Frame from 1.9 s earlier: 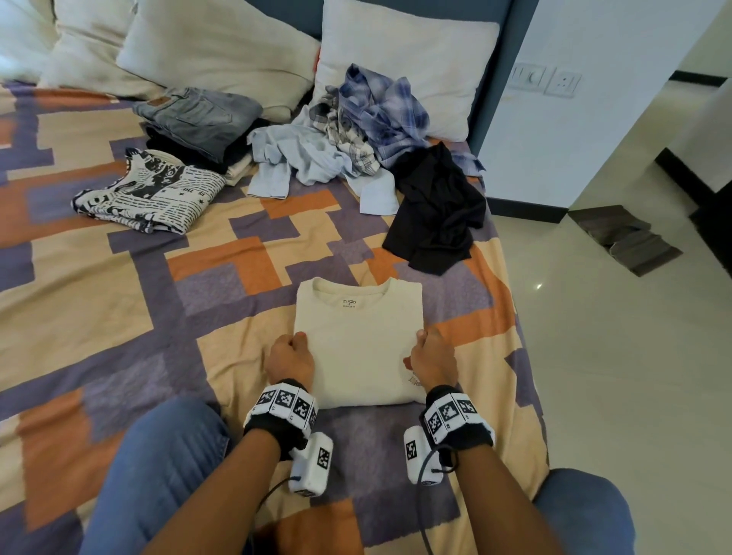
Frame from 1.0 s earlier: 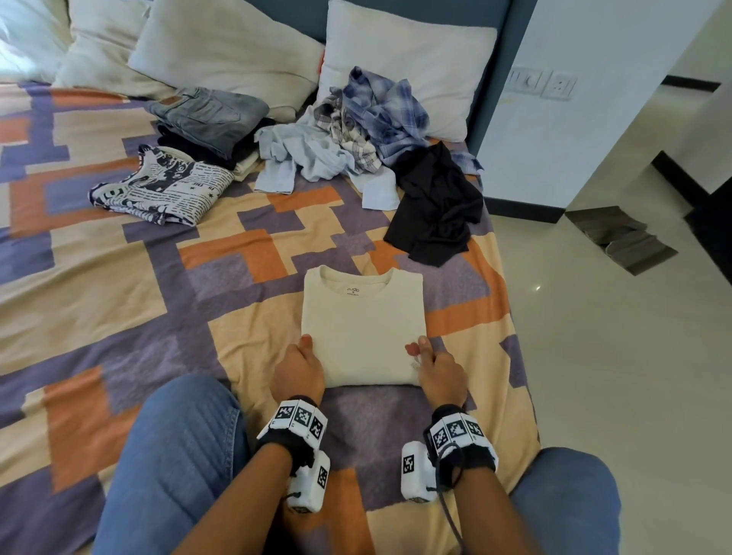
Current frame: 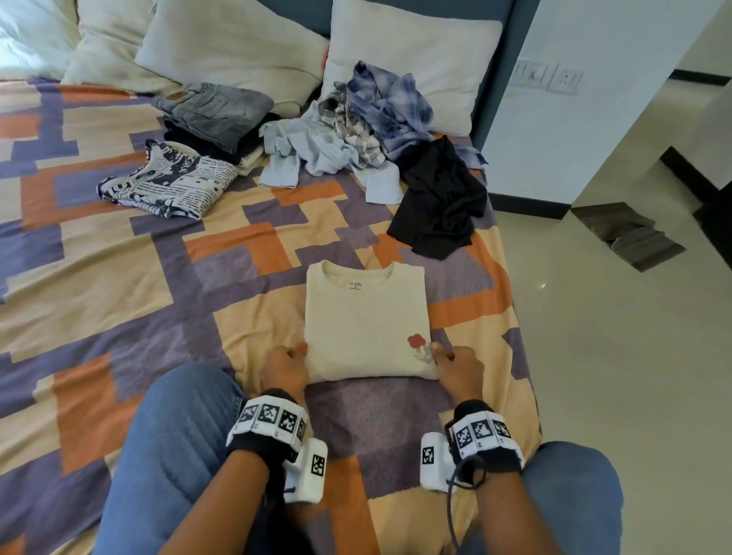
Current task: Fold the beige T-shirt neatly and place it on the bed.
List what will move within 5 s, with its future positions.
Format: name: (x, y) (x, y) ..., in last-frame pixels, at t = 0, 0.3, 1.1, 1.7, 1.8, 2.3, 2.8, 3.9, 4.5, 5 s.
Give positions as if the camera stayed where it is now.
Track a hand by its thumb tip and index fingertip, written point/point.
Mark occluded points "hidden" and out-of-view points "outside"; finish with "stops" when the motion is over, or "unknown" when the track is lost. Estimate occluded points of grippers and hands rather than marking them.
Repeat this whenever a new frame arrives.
beige T-shirt: (367, 323) (364, 322) (368, 323) (335, 297) (309, 278) (183, 175) (167, 177) stops
black T-shirt: (438, 198) (438, 198) (438, 198) (438, 198) (438, 198) (438, 198) (438, 198) (438, 198) (438, 201) (421, 193)
left hand: (300, 339)/(301, 357) (307, 270)/(310, 290) (326, 305)/(303, 317) (302, 291)/(300, 277) (274, 269)/(267, 259) (149, 163)/(143, 170) (171, 195)/(167, 195) (322, 214)/(306, 192) (376, 244)/(363, 189) (379, 231)/(358, 183)
right hand: (436, 342)/(439, 364) (421, 281)/(430, 300) (400, 322)/(404, 319) (366, 299)/(371, 287) (350, 269)/(347, 261) (212, 161)/(225, 150) (202, 165)/(217, 170) (383, 236)/(378, 234) (422, 212)/(438, 205) (429, 186)/(429, 171)

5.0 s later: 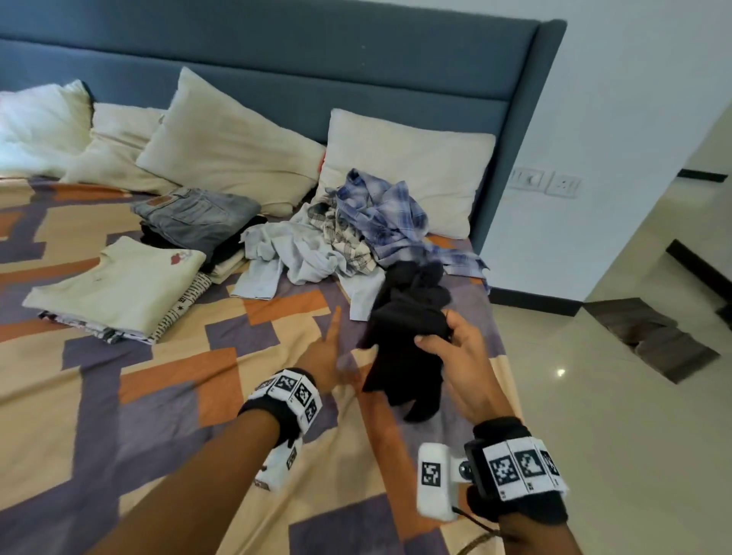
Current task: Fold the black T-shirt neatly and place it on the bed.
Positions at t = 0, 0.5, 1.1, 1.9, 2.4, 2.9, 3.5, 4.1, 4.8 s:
black T-shirt: (406, 338) (397, 388) (318, 505) (336, 433) outside (300, 489) (340, 494) (332, 114) (340, 333)
left hand: (358, 371)/(335, 310) (340, 374)/(326, 392) (249, 327)/(281, 347) (303, 453)/(315, 443) (291, 429)/(298, 381) (161, 408)/(206, 282) (150, 445)/(166, 402) (119, 211)/(139, 92) (11, 312)/(20, 245)
right hand: (414, 338)/(414, 317) (487, 311)/(448, 233) (356, 437)/(356, 373) (535, 293)/(445, 266) (397, 451)/(437, 372) (451, 366)/(432, 372) (454, 454)/(454, 409) (533, 265)/(536, 126) (564, 340)/(543, 298)

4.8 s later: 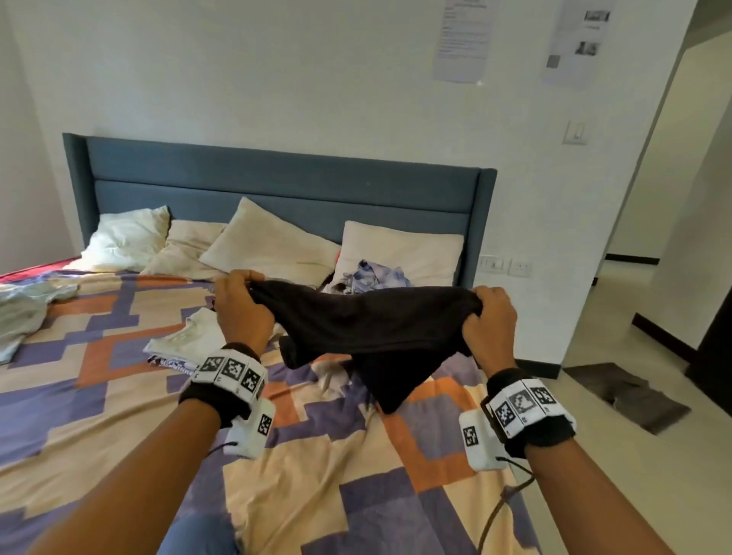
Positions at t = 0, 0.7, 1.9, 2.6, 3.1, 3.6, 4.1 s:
black T-shirt: (377, 328) (397, 379) (353, 366) (320, 381) (343, 394) (368, 390) (345, 287)
left hand: (253, 306)/(259, 281) (367, 335)/(385, 330) (356, 295)/(366, 300) (240, 268)/(244, 274) (221, 289)/(235, 300) (271, 271)/(278, 279) (226, 233)/(254, 235)
right hand: (475, 314)/(466, 299) (475, 367)/(465, 357) (340, 401)/(357, 404) (468, 347)/(464, 331) (471, 365)/(461, 360) (461, 330)/(455, 327) (474, 308)/(467, 303)

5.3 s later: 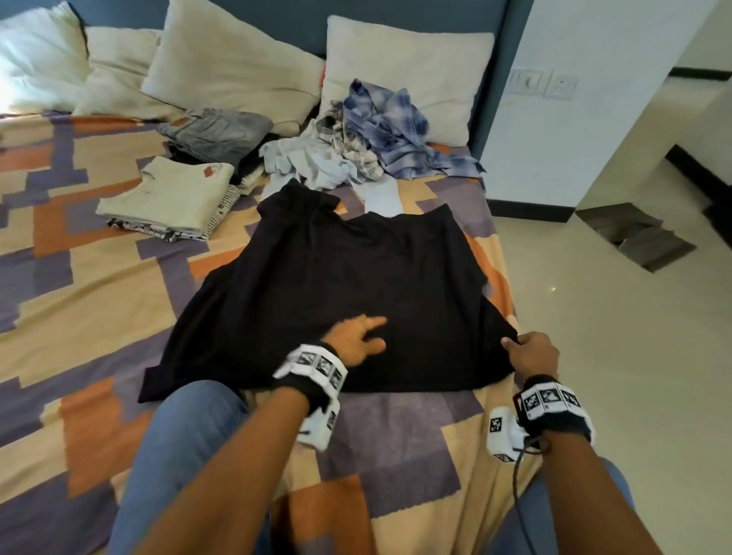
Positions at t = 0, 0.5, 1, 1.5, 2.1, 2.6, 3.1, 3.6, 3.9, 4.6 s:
black T-shirt: (343, 300) (350, 302) (350, 302) (358, 308) (345, 303) (345, 301) (339, 305) (333, 306) (357, 297) (361, 280)
left hand: (381, 349)/(382, 322) (392, 386)/(392, 351) (352, 325)/(357, 320) (221, 289)/(208, 293) (177, 306)/(163, 335) (169, 317)/(178, 329) (120, 391)/(126, 357) (229, 257)/(228, 253) (269, 217)/(260, 211) (252, 196)/(242, 204)
right hand: (500, 337)/(512, 347) (527, 363)/(538, 354) (399, 340)/(404, 327) (379, 361)/(383, 322) (378, 360)/(384, 322) (364, 404)/(368, 356) (370, 381)/(372, 381) (442, 279)/(440, 282) (454, 224)/(467, 214) (472, 209)/(476, 212)

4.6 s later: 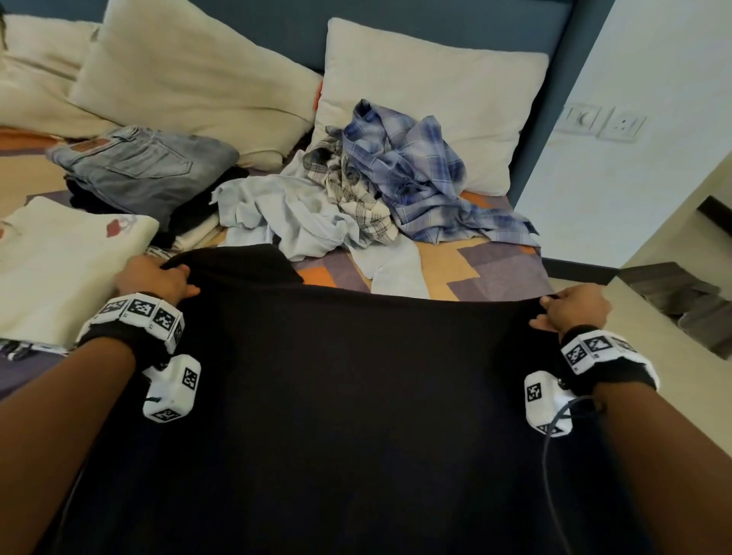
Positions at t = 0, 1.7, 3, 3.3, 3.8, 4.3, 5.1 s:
black T-shirt: (360, 418) outside (337, 463) (337, 463) (347, 460) (353, 473) (346, 460)
left hand: (187, 271)/(171, 280) outside outside outside outside outside (248, 510)/(259, 477)
right hand: (540, 304)/(547, 308) outside outside outside outside outside/(601, 553) (568, 536)/(560, 503)

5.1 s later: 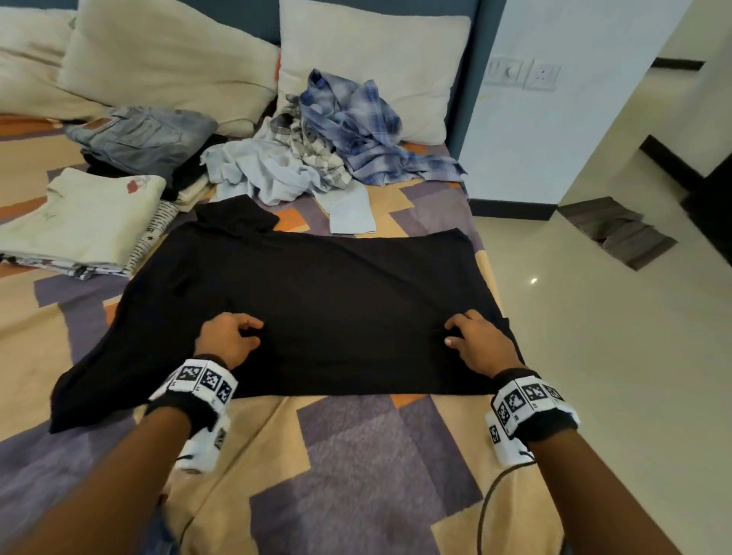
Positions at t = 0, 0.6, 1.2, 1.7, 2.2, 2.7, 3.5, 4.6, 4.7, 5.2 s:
black T-shirt: (315, 311) (306, 306) (298, 314) (315, 307) (283, 303) (309, 291) (313, 293) (300, 303) (303, 303) (311, 304)
left hand: (257, 343)/(262, 327) (266, 344)/(263, 311) (207, 361)/(213, 356) (114, 378)/(99, 376) (104, 402)/(90, 384) (85, 317)/(89, 312) (106, 355)/(89, 349) (102, 349)/(102, 345) (91, 359)/(96, 342) (61, 375)/(85, 347)
right hand: (448, 339)/(448, 327) (422, 342)/(420, 321) (394, 374)/(403, 349) (176, 310)/(185, 294) (146, 287)/(157, 284) (184, 251)/(193, 239) (187, 278)/(191, 265) (249, 328)/(221, 323) (258, 355)/(228, 342) (272, 363)/(249, 358)

